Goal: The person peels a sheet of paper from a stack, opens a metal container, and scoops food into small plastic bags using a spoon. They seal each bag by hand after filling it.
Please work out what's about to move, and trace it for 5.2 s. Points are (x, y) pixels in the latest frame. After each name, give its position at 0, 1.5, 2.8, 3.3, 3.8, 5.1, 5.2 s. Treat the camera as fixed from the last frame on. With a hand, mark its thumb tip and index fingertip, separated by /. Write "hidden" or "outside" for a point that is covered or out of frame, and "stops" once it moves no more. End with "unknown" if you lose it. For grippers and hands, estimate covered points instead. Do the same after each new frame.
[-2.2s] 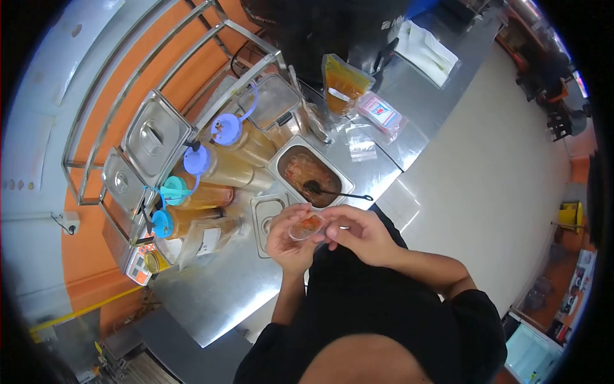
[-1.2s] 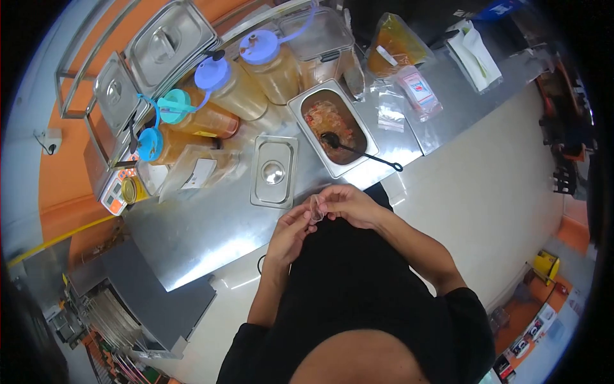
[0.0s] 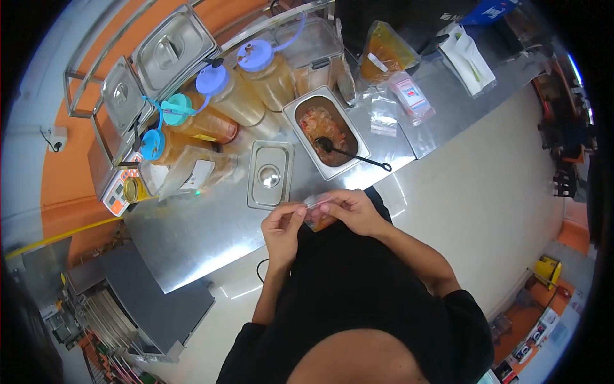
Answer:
small clear zip bag: (319, 213) (353, 205) (457, 79) (429, 62) (440, 57) hidden hidden
small clear zip bag: hidden hidden hidden (383, 118) (433, 123) (302, 188) (298, 190)
left hand: (304, 212)/(303, 203) (344, 207)/(343, 202) (437, 136)/(432, 130) (393, 137)/(394, 130) (431, 125)/(428, 112) (322, 202)/(319, 195) (316, 203)/(314, 198)
right hand: (324, 208)/(315, 204) (351, 209)/(352, 202) (454, 71)/(449, 75) (437, 56)/(437, 55) (431, 125)/(430, 101) (328, 205)/(323, 196) (324, 203)/(321, 197)

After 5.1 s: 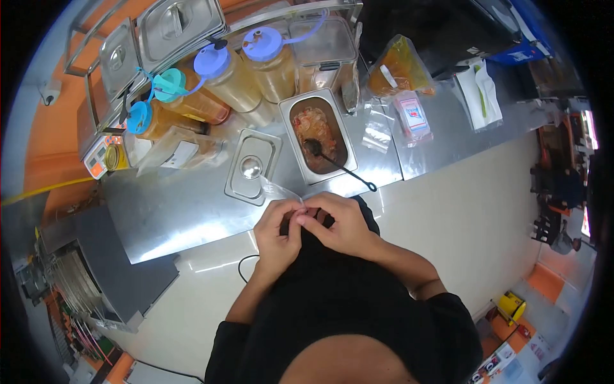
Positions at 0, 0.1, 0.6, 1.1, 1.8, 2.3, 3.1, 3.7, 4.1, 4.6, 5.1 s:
black long-handled spoon: (341, 167) (341, 167) (341, 167) (341, 167) (341, 167) (341, 167) (341, 167) (341, 167) (332, 157) stops
small clear zip bag: (282, 192) (277, 193) (286, 192) (271, 192) (263, 184) (265, 193) (269, 184) (286, 203) (277, 193) (278, 184) (282, 180)
left hand: (300, 209)/(298, 203) (293, 209)/(293, 204) (290, 217)/(285, 217) (268, 202)/(265, 200) (253, 191)/(255, 186) (252, 209)/(256, 209) (263, 186)/(255, 183) (292, 220)/(292, 183) (287, 208)/(285, 177) (285, 196)/(279, 167) (287, 191)/(284, 163)
right hand: (305, 214)/(302, 205) (301, 211)/(300, 204) (293, 215)/(300, 214) (283, 201)/(281, 194) (278, 180)/(268, 177) (270, 204)/(280, 196) (277, 178)/(286, 173) (296, 195)/(300, 169) (353, 171)/(346, 161) (348, 168)/(346, 159) (354, 160)/(351, 156)

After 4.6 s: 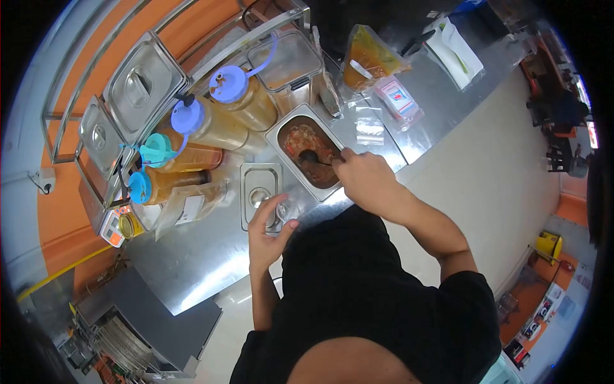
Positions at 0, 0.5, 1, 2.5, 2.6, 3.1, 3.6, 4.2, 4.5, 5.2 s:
black long-handled spoon: (330, 164) (333, 165) (356, 171) (321, 197) (320, 200) (340, 208) (366, 156) (333, 161) (337, 158) (366, 151)
small clear zip bag: (288, 210) (291, 206) (286, 201) (302, 182) (302, 181) (300, 180) (275, 179) (273, 187) (274, 184) (289, 181)
left hand: (298, 219)/(284, 194) (299, 214)/(288, 189) (292, 210)/(281, 186) (312, 189)/(299, 165) (311, 188)/(296, 164) (312, 183)/(291, 162) (284, 179)/(267, 161) (277, 185)/(262, 169) (281, 184)/(265, 169) (295, 185)/(280, 166)
right hand: (349, 175)/(345, 167) (353, 165)/(348, 161) (372, 173)/(366, 173) (318, 215)/(305, 201) (321, 218)/(305, 207) (347, 219)/(334, 221) (400, 157)/(386, 152) (345, 160)/(339, 156) (349, 157)/(346, 155) (403, 149)/(394, 145)

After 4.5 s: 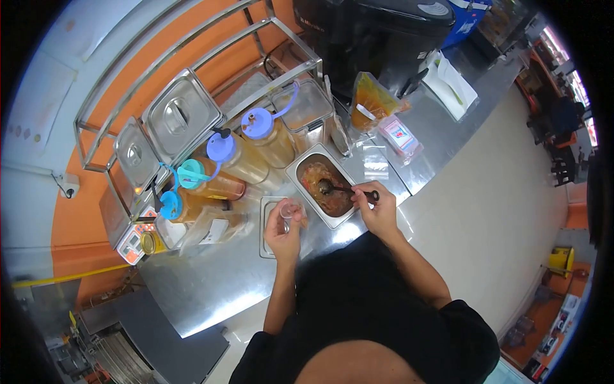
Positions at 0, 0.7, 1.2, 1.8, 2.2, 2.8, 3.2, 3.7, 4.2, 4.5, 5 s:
black long-handled spoon: (347, 190) (371, 182) (358, 215) (365, 205) (360, 187) (349, 202) stops
small clear zip bag: (293, 211) (306, 208) (314, 204) (307, 202) (290, 204) (311, 254) (319, 258) (326, 250) (328, 256) (330, 256) (339, 248)
left hand: (298, 212)/(285, 198) (311, 212)/(298, 195) (323, 210)/(306, 190) (316, 205)/(299, 188) (296, 201)/(281, 186) (317, 257)/(307, 245) (309, 258)/(315, 253) (319, 255)/(317, 253) (314, 255)/(314, 253) (320, 254)/(319, 248) (325, 250)/(323, 244)
right hand: (357, 188)/(354, 186) (402, 177)/(394, 174) (375, 223)/(368, 219) (384, 213)/(377, 211) (384, 188)/(381, 180) (323, 256)/(315, 254) (328, 255)/(326, 254) (333, 251)/(335, 247) (328, 264)/(323, 249) (334, 255)/(333, 247) (353, 243)/(352, 237)

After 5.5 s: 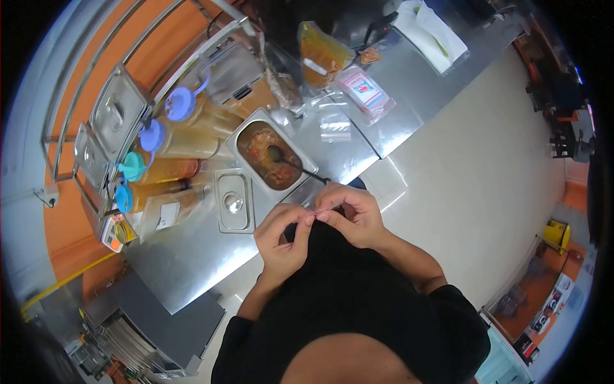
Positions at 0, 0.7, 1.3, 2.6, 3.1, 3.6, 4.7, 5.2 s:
small clear zip bag: (315, 208) (422, 108) (378, 59) (389, 67) stops
small clear zip bag: hidden hidden hidden (373, 124) (293, 175) (280, 223) (237, 224) (241, 210)
left hand: (309, 214)/(305, 211) (413, 112)/(409, 108) (365, 63)/(358, 62) (387, 133)/(380, 127) (327, 178)/(314, 190) (287, 231)/(275, 231) (255, 231)/(248, 232) (240, 219)/(234, 214)
right hand: (320, 215)/(319, 209) (433, 112)/(442, 111) (381, 50)/(381, 52) (385, 135)/(378, 126) (333, 176)/(324, 168) (287, 228)/(279, 216) (258, 226)/(247, 220) (253, 212)/(254, 206)

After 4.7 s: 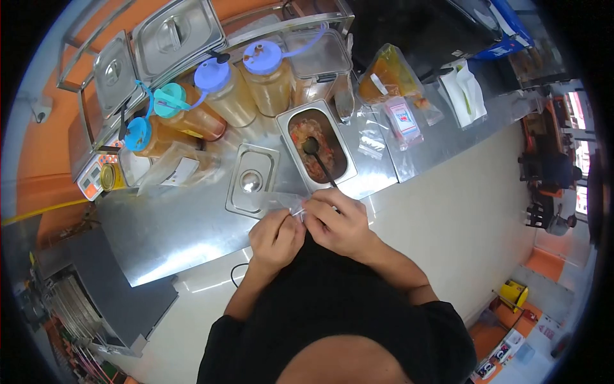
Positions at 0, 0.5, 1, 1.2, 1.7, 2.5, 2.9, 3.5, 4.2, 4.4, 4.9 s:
black long-handled spoon: (323, 168) (323, 168) (323, 168) (323, 168) (323, 168) (323, 168) (323, 164) (318, 163) (324, 171) (334, 168) (346, 175)
small clear zip bag: (284, 204) (289, 189) (283, 218) (285, 214) (274, 198) (299, 212) (287, 209) (289, 196) (294, 195) (294, 194) (287, 186)
left hand: (295, 215)/(293, 214) (281, 199)/(276, 192) (261, 219)/(272, 220) (261, 217)/(271, 224) (270, 199)/(254, 204) (309, 227)/(301, 187) (299, 225)/(296, 193) (301, 203)/(296, 179) (303, 201)/(299, 177) (303, 201)/(299, 177) (294, 194)/(291, 171)
right hand: (309, 211)/(307, 201) (306, 195)/(309, 189) (304, 202)/(297, 205) (296, 235)/(303, 218) (288, 213)/(293, 201) (306, 192)/(312, 166) (332, 173)/(338, 164) (338, 177)/(335, 169) (344, 173)/(338, 167) (354, 172)/(348, 168) (366, 179)/(360, 174)

